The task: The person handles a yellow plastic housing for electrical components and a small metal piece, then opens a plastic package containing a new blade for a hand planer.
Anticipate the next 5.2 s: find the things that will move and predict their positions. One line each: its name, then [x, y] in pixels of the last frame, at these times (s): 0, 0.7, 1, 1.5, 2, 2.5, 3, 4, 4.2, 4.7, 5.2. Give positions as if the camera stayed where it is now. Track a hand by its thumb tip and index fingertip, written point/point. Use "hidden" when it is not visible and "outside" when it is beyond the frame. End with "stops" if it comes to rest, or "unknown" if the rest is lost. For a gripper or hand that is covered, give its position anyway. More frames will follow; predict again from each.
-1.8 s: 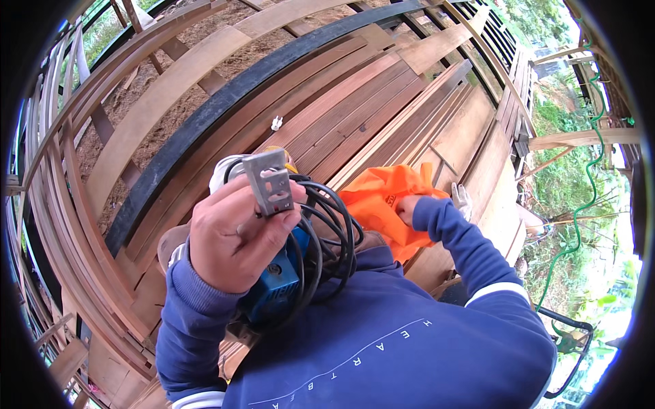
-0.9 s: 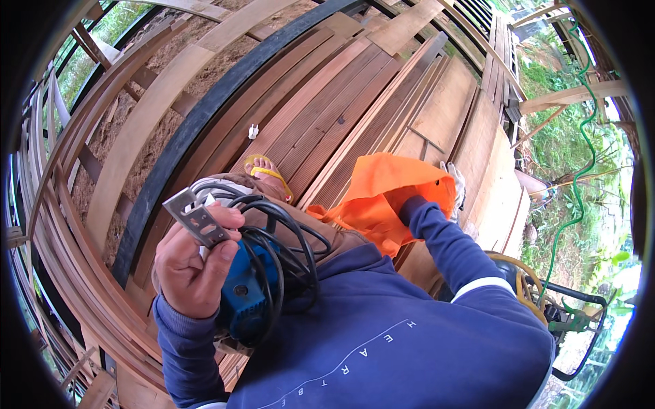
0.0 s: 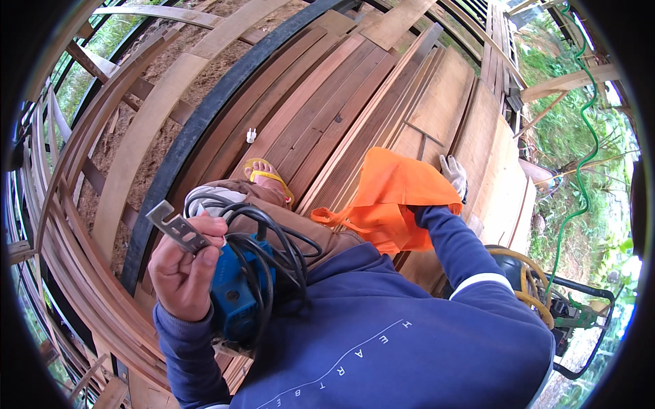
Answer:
yellow plastic blade case: hidden hidden [386, 211] [271, 167] [200, 186] [205, 180] [179, 190] [154, 205] [148, 213] [155, 222] [155, 225]
slotted grey metal plate: [178, 228] [169, 208] [156, 209] [156, 211] [163, 212] [179, 205] [176, 231] hidden hidden hidden hidden
orange fabric bag: [394, 201] [406, 206] [299, 287] stops
left hand: [212, 246]/[215, 244] [194, 228]/[208, 224] [180, 226]/[195, 221] [177, 223]/[190, 216] [186, 227]/[192, 218] [193, 219]/[176, 180] [162, 218]/[159, 191] [148, 212]/[153, 193] [145, 216]/[148, 201] [143, 222]/[160, 203] [133, 228]/[170, 206]
right hand: [402, 204]/[401, 197] [402, 207]/[400, 202] [390, 202]/[379, 200] [285, 189]/[249, 148] [194, 221]/[177, 185] [202, 214]/[187, 187] [192, 195]/[173, 178] [165, 206]/[163, 178] [168, 222]/[158, 204] [170, 226]/[148, 218] [163, 232]/[147, 221]

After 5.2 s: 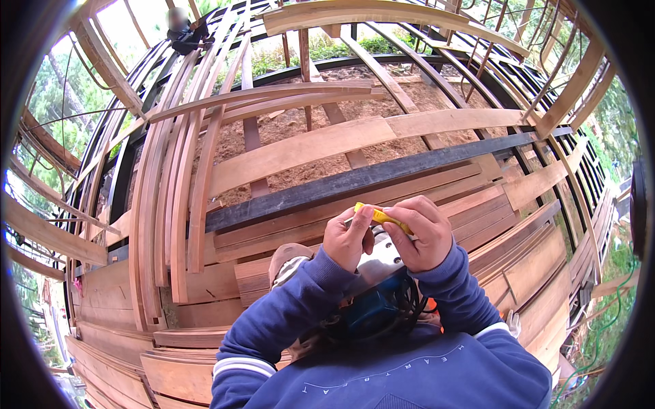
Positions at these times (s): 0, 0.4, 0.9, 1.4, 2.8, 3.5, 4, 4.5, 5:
yellow plastic blade case: [381, 216] [377, 215] [387, 220] [394, 222] [393, 221] [390, 226] stops
slotted steel planer blade: hidden hidden hidden [386, 234] [384, 238] [383, 236] [395, 242] [418, 236] [422, 244]
left hand: [362, 204]/[382, 215] [363, 202]/[384, 221] [363, 211]/[384, 216] [355, 226]/[387, 212] [364, 208]/[386, 213] [365, 206]/[385, 214] [374, 212]/[382, 213] [371, 210]/[380, 214] [368, 209]/[380, 213]
right hand: [390, 224]/[392, 210] [392, 220]/[393, 210] [401, 208]/[401, 207] [421, 195]/[415, 193] [396, 239]/[383, 214] [398, 230]/[401, 209] [404, 228]/[418, 219] [436, 218]/[437, 208] [440, 226]/[440, 217]

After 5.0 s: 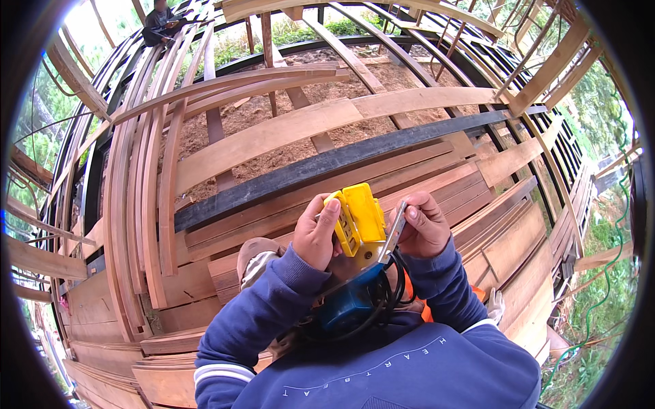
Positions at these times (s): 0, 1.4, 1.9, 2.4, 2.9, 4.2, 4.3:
slotted steel planer blade: [393, 232] [408, 248] [396, 244] [400, 243] [415, 233] hidden hidden
left hand: [331, 198]/[345, 201] [329, 197]/[346, 201] [320, 195]/[348, 202] [314, 194]/[354, 198] [321, 196]/[355, 198] [354, 224]/[344, 190] [352, 222]/[341, 187]
right hand: [411, 211]/[411, 201] [423, 222]/[418, 214] [411, 221]/[409, 212] [410, 215]/[403, 211] [390, 242]/[391, 221] [359, 224]/[360, 216] [360, 222]/[361, 216]

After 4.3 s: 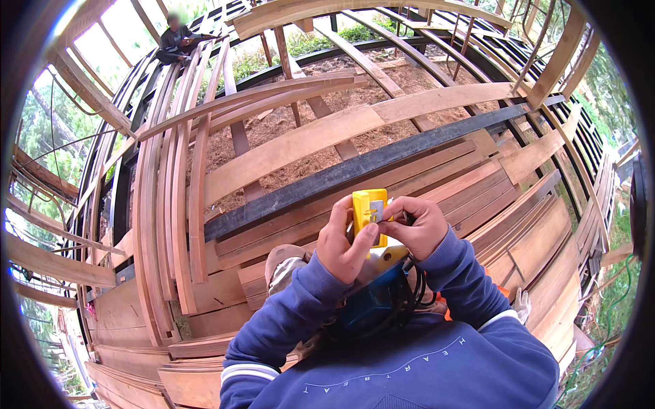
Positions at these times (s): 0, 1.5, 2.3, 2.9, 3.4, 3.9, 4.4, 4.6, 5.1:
yellow plastic blade case: [368, 216] [378, 250] [370, 253] [370, 255] [374, 257] [383, 263] [379, 263] [379, 261] [385, 267]
slotted steel planer blade: [377, 212] [378, 216] [374, 212] [372, 214] [376, 217] [388, 222] [387, 223] [392, 225] [407, 233]
left hand: [372, 225]/[360, 193] [360, 225]/[390, 219] [358, 219]/[388, 224] [356, 221]/[391, 229] [362, 225]/[395, 232] [371, 234]/[402, 235] [369, 230]/[403, 234] [368, 228]/[405, 230] [378, 229]/[407, 232]
right hand: [380, 225]/[381, 219] [397, 210]/[381, 190] [376, 207]/[371, 209] [378, 203]/[377, 213] [386, 207]/[375, 212] [396, 214]/[381, 214] [395, 218]/[383, 216] [398, 229]/[393, 217] [405, 242]/[403, 223]

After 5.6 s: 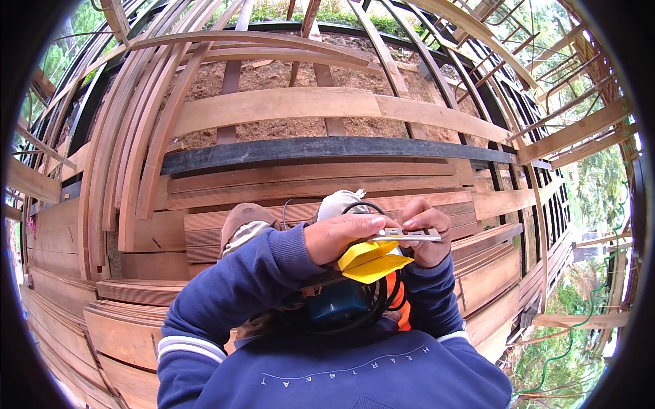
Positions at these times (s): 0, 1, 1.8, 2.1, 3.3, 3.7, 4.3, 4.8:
yellow plastic blade case: [372, 261] [373, 245] [380, 239] [378, 235] [377, 238] [379, 234] [367, 200] [361, 195]
slotted steel planer blade: [406, 235] [400, 214] [391, 197] [394, 201] [395, 203] [396, 207] [403, 215] [395, 208]
left hand: [382, 219]/[403, 231] [378, 217]/[399, 221] [369, 207]/[386, 198] [370, 213]/[383, 196] [371, 216]/[383, 202] [374, 221]/[380, 199] [365, 212]/[357, 156] [352, 209]/[349, 172]
right hand: [401, 244]/[407, 226] [399, 220]/[408, 204] [403, 219]/[405, 209] [397, 220]/[395, 214] [395, 222]/[394, 219] [395, 219]/[394, 211] [403, 221]/[407, 221] [396, 214]/[406, 213]

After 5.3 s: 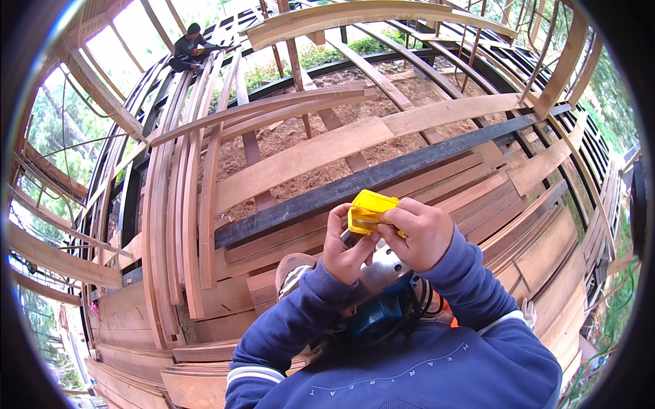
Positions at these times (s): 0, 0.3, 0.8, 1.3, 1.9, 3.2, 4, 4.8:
yellow plastic blade case: [374, 214] [374, 214] [373, 212] [379, 214] [377, 215] [387, 234] [384, 238] [370, 210]
slotted grey metal plate: [350, 238] [351, 239] [358, 254] [357, 254] [355, 254] hidden hidden [354, 247]
slotted steel planer blade: hidden hidden hidden [386, 205] [374, 219] [395, 237] [381, 240] [367, 215]
slotted steel planer blade: [384, 221] [379, 220] [371, 219] [374, 222] hidden hidden hidden hidden
left hand: [376, 234]/[359, 208] [377, 234]/[360, 208] [366, 224]/[360, 206] [366, 225]/[365, 206] [360, 226]/[366, 204] [363, 224]/[382, 212] [364, 220]/[384, 215] [348, 219]/[369, 202]
right hand: [387, 229]/[390, 221] [387, 228]/[385, 218] [416, 225]/[392, 208] [408, 205]/[402, 197] [397, 237]/[393, 231] [409, 211]/[412, 204] [383, 214]/[380, 212] [395, 218]/[392, 204]

